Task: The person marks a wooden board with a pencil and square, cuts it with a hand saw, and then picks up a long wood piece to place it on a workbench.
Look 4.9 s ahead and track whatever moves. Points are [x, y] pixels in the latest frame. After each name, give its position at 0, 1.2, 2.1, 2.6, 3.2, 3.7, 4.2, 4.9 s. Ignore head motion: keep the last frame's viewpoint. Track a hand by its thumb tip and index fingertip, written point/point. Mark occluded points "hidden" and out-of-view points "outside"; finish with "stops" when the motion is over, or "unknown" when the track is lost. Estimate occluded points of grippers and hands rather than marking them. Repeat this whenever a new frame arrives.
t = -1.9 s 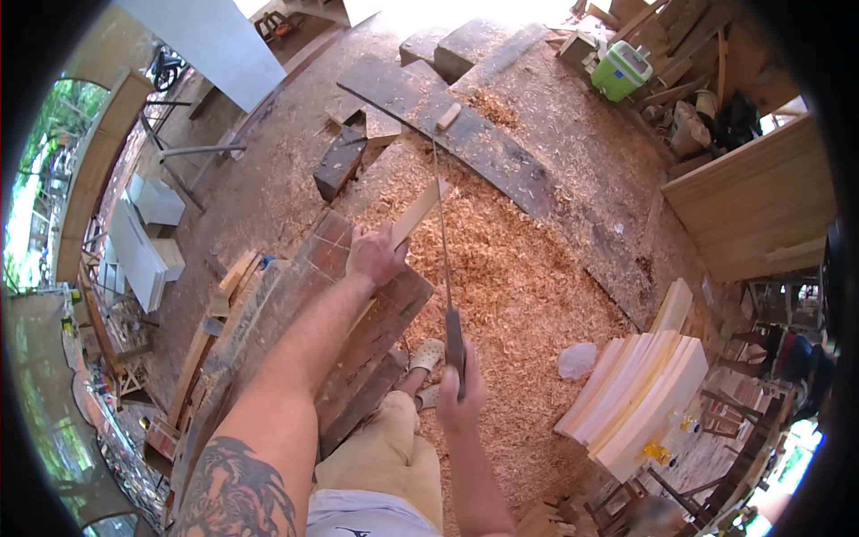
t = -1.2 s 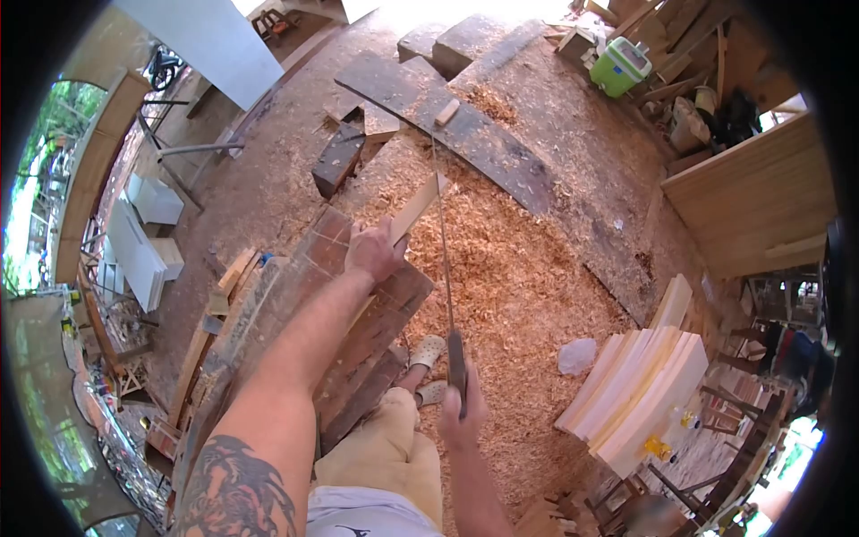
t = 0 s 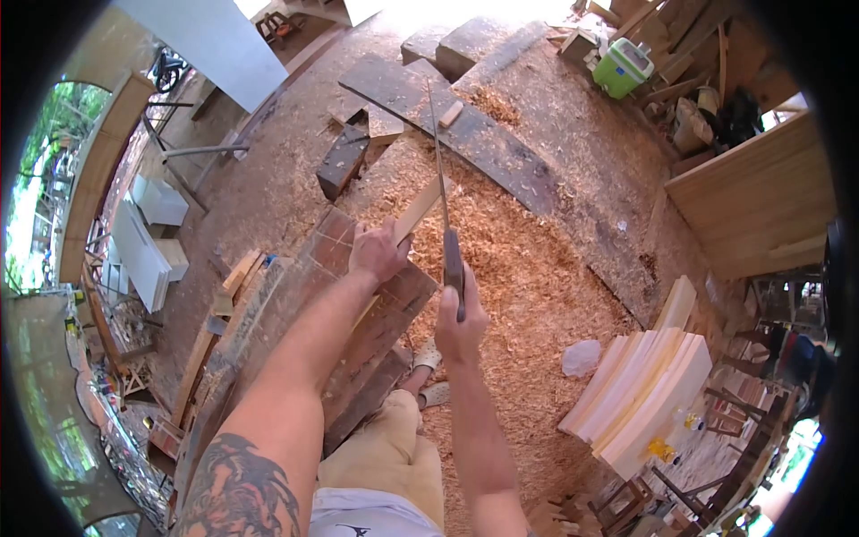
hand saw with dark handle: [447, 222] [445, 227] [448, 246] [447, 236] [448, 247] [453, 334] [449, 268] [454, 308]
right hand: [451, 292]/[468, 264] [447, 296]/[463, 269] [452, 321]/[467, 292] [449, 310]/[467, 284] [454, 317]/[467, 288] [456, 421]/[472, 390] [453, 347]/[470, 317] [455, 382]/[472, 352]

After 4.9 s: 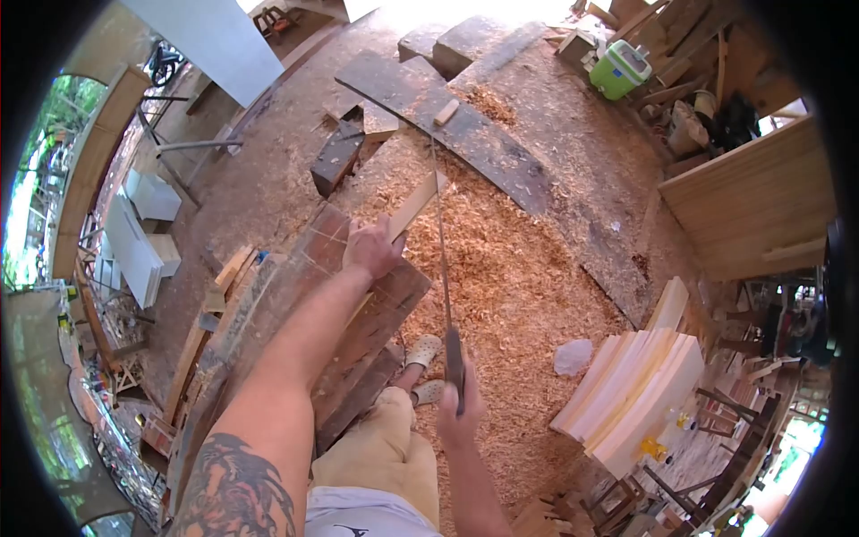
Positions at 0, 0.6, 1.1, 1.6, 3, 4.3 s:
hand saw with dark handle: [448, 306] [443, 239] [441, 206] [448, 315] [448, 289] [449, 323]
right hand: [450, 380]/[466, 350] [444, 308]/[462, 280] [441, 271]/[456, 248] [455, 398]/[466, 369] [452, 368]/[468, 338] [454, 407]/[464, 377]

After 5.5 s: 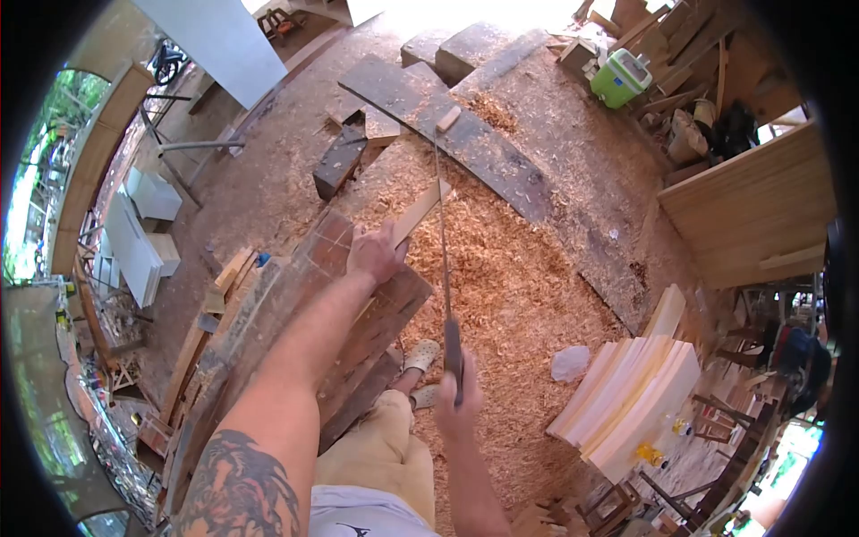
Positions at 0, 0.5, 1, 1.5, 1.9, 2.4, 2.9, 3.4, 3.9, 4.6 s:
hand saw with dark handle: [448, 298] [445, 220] [446, 286] [451, 335] [444, 208] [446, 260] [450, 343] [445, 261] [444, 218] [445, 210]
right hand: [450, 376]/[466, 347] [445, 282]/[462, 260] [448, 358]/[465, 329] [452, 414]/[469, 384] [442, 265]/[459, 247] [446, 335]/[462, 309] [449, 421]/[465, 391] [439, 328]/[463, 304] [435, 272]/[459, 251] [436, 266]/[458, 245]

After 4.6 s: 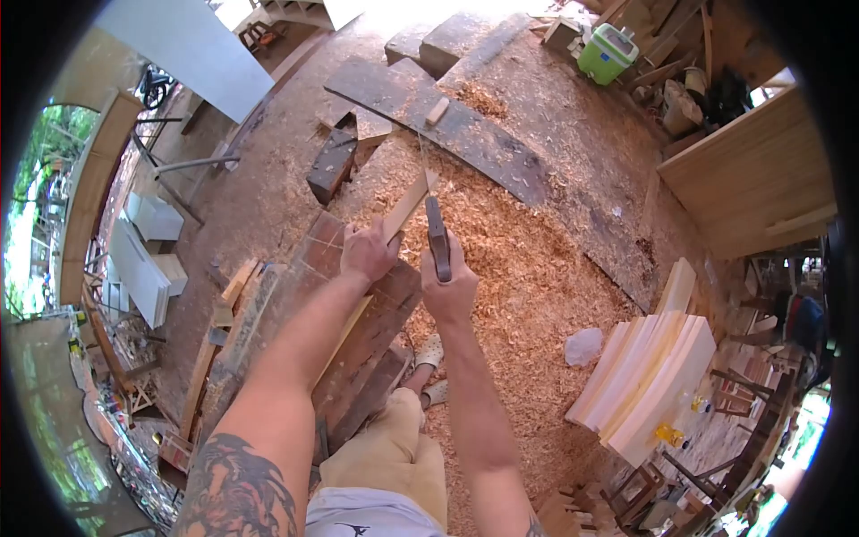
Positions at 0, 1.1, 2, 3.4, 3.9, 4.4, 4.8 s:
hand saw with dark handle: [431, 200] [450, 345] [431, 207] [428, 197] [445, 305] [441, 277] [430, 201]
right hand: [426, 257]/[448, 234] [445, 401]/[470, 374] [428, 257]/[448, 235] [426, 252]/[444, 231] [445, 377]/[465, 351] [440, 349]/[461, 324] [425, 258]/[445, 238]

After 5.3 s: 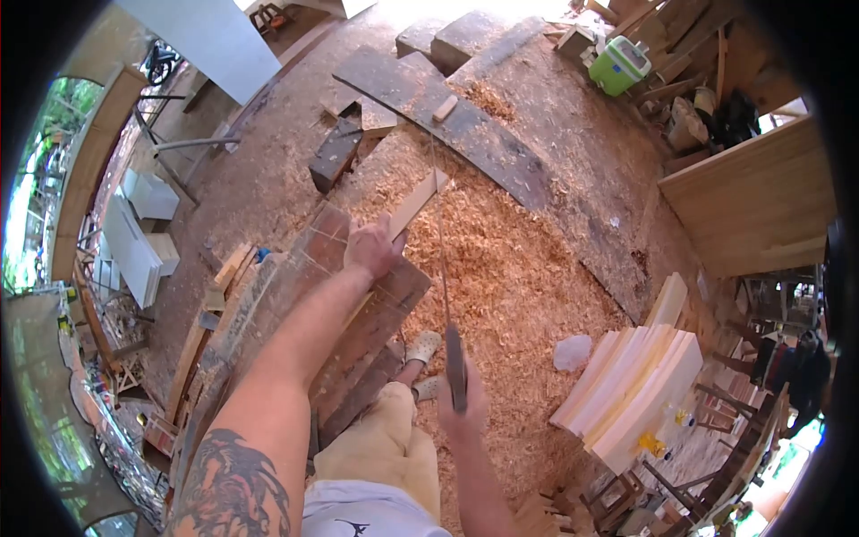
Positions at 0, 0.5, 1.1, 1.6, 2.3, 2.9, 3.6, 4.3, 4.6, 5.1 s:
hand saw with dark handle: [448, 306] [449, 303] [444, 249] [440, 195] [442, 199] [442, 223] [441, 215] [507, 424] [537, 402] [570, 339]
right hand: [443, 377]/[465, 353] [443, 377]/[465, 354] [437, 314]/[460, 292] [434, 247]/[453, 230] [433, 251]/[454, 234] [436, 277]/[454, 257] [435, 266]/[446, 258] [506, 455]/[514, 455] [537, 436]/[540, 438] [577, 372]/[579, 375]

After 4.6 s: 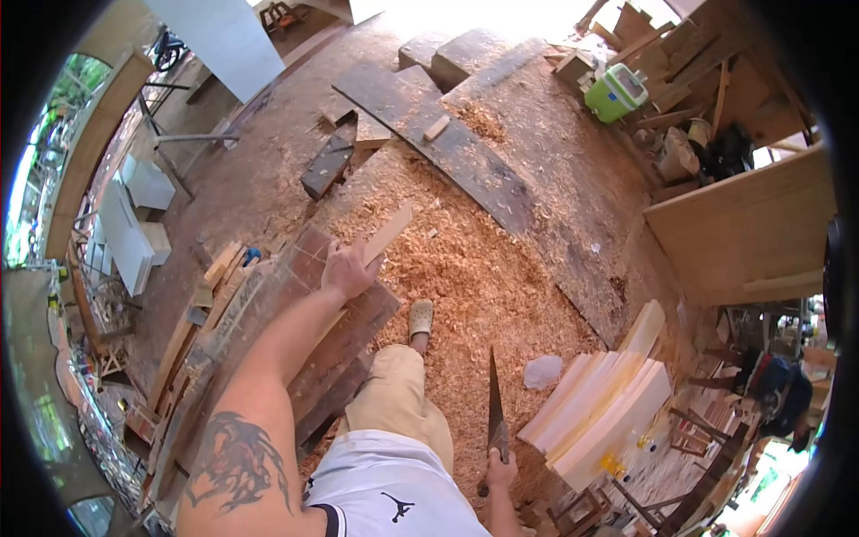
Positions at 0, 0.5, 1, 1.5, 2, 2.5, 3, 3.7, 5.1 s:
hand saw with dark handle: [497, 419] [531, 363] [533, 357] [547, 284] [538, 242] [497, 165] [269, 263] [270, 314] hidden
long pale wooden board: [381, 239] [379, 241] [309, 288] [326, 258] [298, 385] [298, 385] [298, 385] [298, 385] hidden
left hand: [379, 259]/[364, 247] [379, 256]/[367, 245] [375, 248]/[368, 239] [414, 210]/[402, 205] [477, 184]/[472, 174] [372, 288]/[358, 288] [395, 434]/[394, 434] [361, 473]/[371, 471] unknown
right hand: [494, 450]/[498, 452] [534, 395]/[537, 398] [545, 379]/[550, 384] [563, 294]/[568, 299] [551, 242]/[557, 252] [494, 163]/[496, 176] [364, 227]/[337, 216] [334, 258]/[297, 252] unknown

